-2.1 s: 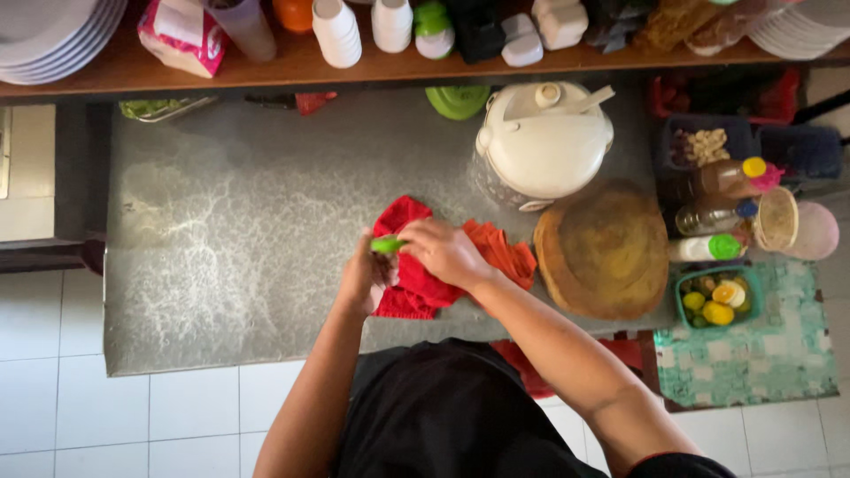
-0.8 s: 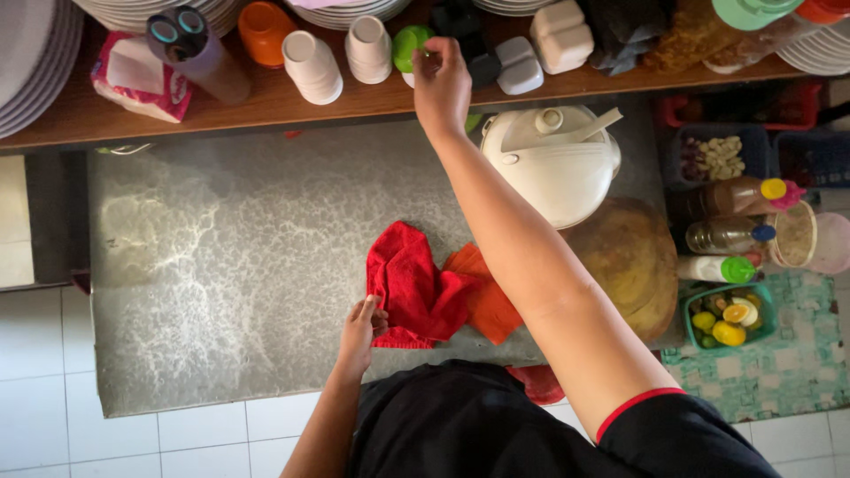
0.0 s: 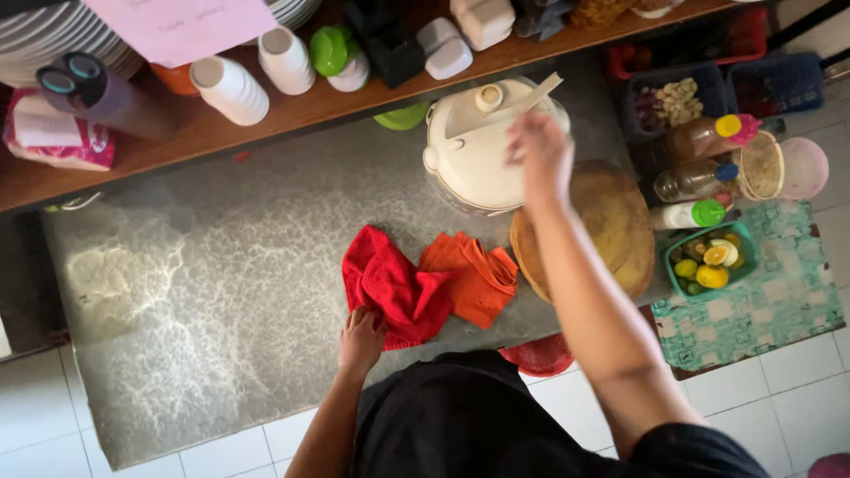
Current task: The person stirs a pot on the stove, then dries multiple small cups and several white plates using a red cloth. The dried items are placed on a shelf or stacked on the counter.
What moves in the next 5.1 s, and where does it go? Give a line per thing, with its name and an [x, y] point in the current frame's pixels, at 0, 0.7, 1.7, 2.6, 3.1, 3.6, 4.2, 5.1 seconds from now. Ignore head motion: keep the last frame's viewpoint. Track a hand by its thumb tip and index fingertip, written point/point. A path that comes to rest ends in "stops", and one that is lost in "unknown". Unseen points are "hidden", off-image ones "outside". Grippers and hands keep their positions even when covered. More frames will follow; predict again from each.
red cloth: [394, 288] [394, 288] [394, 288] [376, 301] [310, 327] [295, 325] [330, 344] [338, 333]
white divided sauce dish: [446, 52] [451, 51] [400, 207] [289, 350] [258, 375] [236, 332] [269, 328] [295, 331]
white divided sauce dish: [444, 45] [448, 43] [393, 201] [289, 357] [253, 384] [230, 340] [266, 335] [295, 337]
left hand: [384, 326]/[377, 314] [382, 326]/[374, 312] [361, 304]/[369, 286] [249, 345]/[283, 318] [229, 358]/[257, 329] [213, 335]/[237, 312] [240, 325]/[258, 307] [270, 326]/[272, 311]
right hand: [523, 124]/[521, 123] [444, 73]/[478, 42] [414, 234]/[411, 213] [383, 318]/[385, 310] [280, 370]/[271, 359] [267, 384]/[246, 366] [286, 337]/[306, 303] [315, 319]/[327, 295]

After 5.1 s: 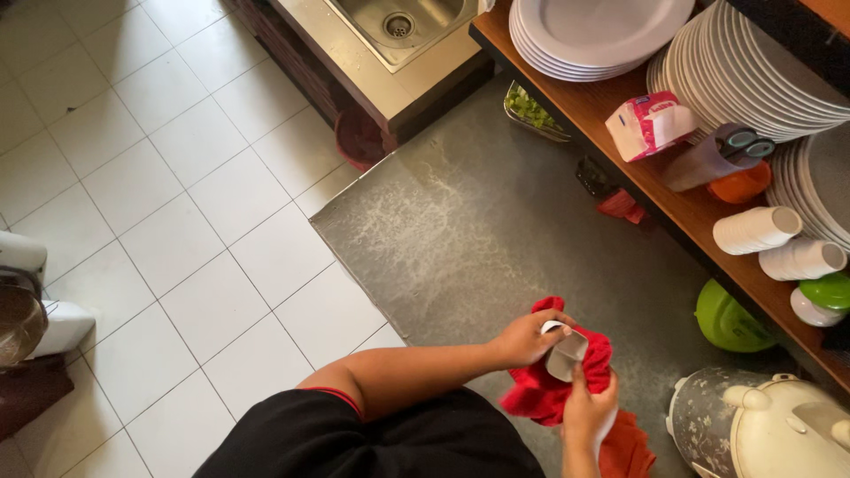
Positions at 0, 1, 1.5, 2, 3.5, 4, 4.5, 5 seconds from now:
red cloth: [551, 378] [585, 375] [585, 375] [585, 375] [591, 374] [570, 375] [576, 343] [546, 369]
white divided sauce dish: [567, 353] [625, 359] outside outside stops
white divided sauce dish: [563, 356] [587, 355] [551, 338] [549, 329] [575, 365] [567, 353] [578, 357] [589, 360]
left hand: [569, 334]/[572, 326] [590, 337]/[601, 343] [544, 310]/[553, 322] [532, 287]/[553, 313] [573, 345]/[581, 351] [565, 320]/[570, 337] [582, 363]/[590, 355] [574, 341]/[577, 353]
right hand: [578, 363]/[595, 360] [640, 393]/[647, 389] outside [582, 387]/[624, 382] [566, 384]/[590, 375] [601, 389]/[615, 373] [598, 362]/[607, 354] [630, 364]/[610, 347]

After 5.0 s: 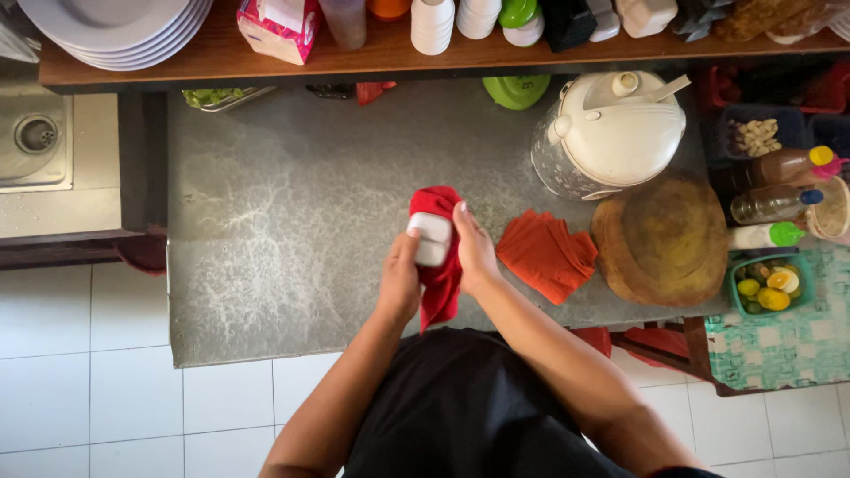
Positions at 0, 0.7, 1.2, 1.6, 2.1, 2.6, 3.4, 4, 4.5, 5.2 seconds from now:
red cloth: [440, 259] [440, 240] [458, 259] [458, 259] [458, 259] [458, 259] [458, 259] [460, 254] [453, 262] [452, 261]
white divided sauce dish: [429, 239] [369, 228] [471, 241] [633, 69] [594, 6] [610, 13] stops
left hand: [414, 234]/[428, 237] [364, 235]/[364, 233] [454, 257]/[451, 245] [421, 306]/[422, 304] [424, 336]/[418, 339] [444, 318]/[438, 314] [568, 271]/[577, 261] [513, 301]/[506, 276] [454, 280]/[452, 268] [470, 281]/[428, 240]
right hand: [456, 208]/[443, 206] [451, 269]/[460, 241] [490, 247]/[482, 242] [644, 80]/[643, 72] outside [612, 60]/[609, 61] [499, 360]/[474, 347] [562, 274]/[559, 273] [645, 172]/[670, 157] [506, 117]/[505, 118]

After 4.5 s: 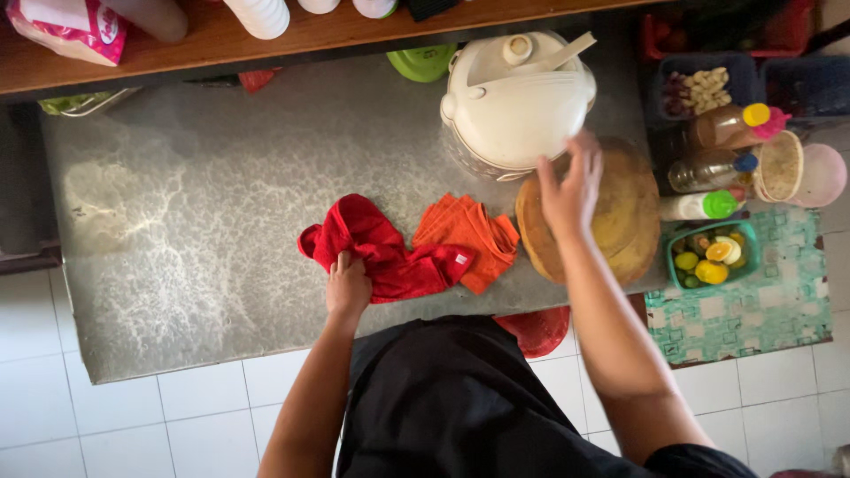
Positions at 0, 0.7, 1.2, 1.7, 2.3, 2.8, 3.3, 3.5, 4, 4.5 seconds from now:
red cloth: [375, 255] [372, 255] [372, 255] [302, 228] [261, 284] [246, 288] stops
orange cloth: [467, 238] [467, 238] [467, 238] [481, 238] [479, 235] [179, 232] hidden hidden hidden hidden
pink tissue pack: [66, 29] [66, 29] [66, 29] [66, 29] [66, 29] [66, 29] [66, 29] [66, 29] [57, 8] [33, 21]
left hand: [363, 279]/[361, 267] [383, 278]/[337, 238] [378, 273]/[339, 238] [282, 249]/[272, 236] [276, 311]/[237, 299] [127, 263]/[155, 232] outside outside [93, 56]/[34, 2] [95, 65]/outside
right hand: [533, 160]/[562, 140] [413, 93]/[417, 93] [390, 110]/[393, 101] [463, 275]/[459, 242] [483, 240]/[491, 232] [232, 311]/[241, 279] [320, 298]/[338, 279] [302, 303]/[315, 285] [311, 282]/[323, 265] [283, 265]/[293, 247]

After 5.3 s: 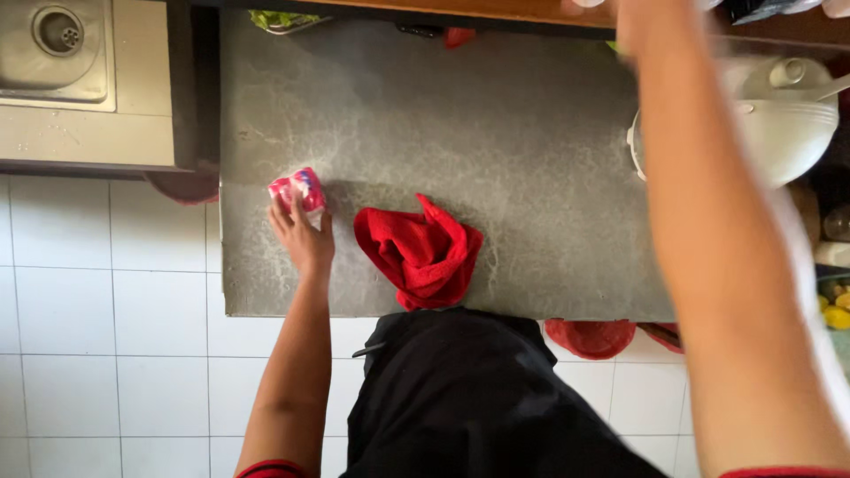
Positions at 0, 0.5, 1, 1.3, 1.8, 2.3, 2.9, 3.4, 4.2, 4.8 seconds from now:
red cloth: [418, 252] [418, 252] [418, 252] [418, 252] [429, 288] [621, 297] [561, 237] [498, 200] [585, 160] [504, 218]
white dinner plate: hidden hidden outside [484, 119] [409, 174] [443, 183] [443, 171] [483, 197] [450, 206] [496, 233]
left hand: [330, 211]/[298, 188] [307, 234]/[279, 216] [359, 165]/[364, 139] [361, 154]/[412, 128] [277, 253]/[333, 192] [323, 259]/[383, 207] [329, 217]/[376, 181] [381, 220]/[422, 198] [342, 234]/[383, 214] [397, 227]/[437, 224]

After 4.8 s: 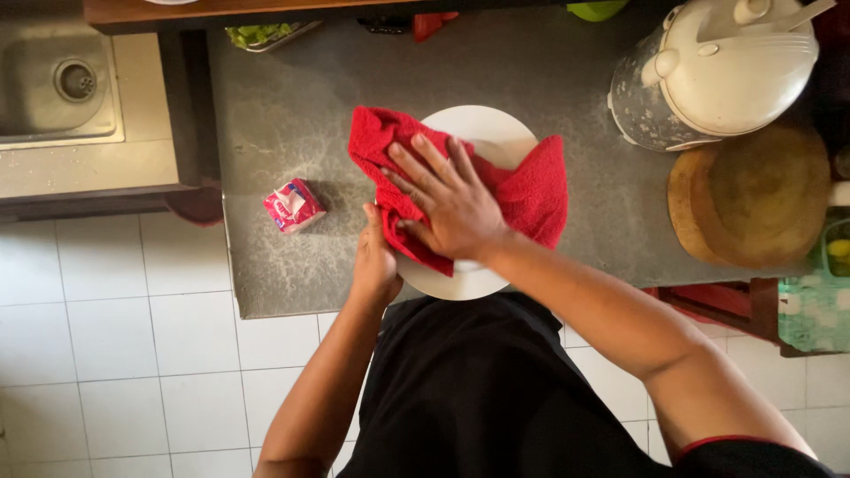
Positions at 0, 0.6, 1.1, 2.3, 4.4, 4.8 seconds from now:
red cloth: [465, 186] [479, 184] [451, 254] [588, 203] [556, 190] [556, 190]
white dinner plate: [462, 202] [423, 175] [398, 186] [384, 217] stops
left hand: [365, 204]/[408, 202] [322, 199]/[365, 180] [290, 226]/[330, 191] [348, 248]/[348, 236] [356, 201]/[359, 217] outside
right hand: [406, 205]/[401, 145] [462, 217]/[456, 161] [433, 290]/[413, 246] [621, 192]/[620, 177] outside outside

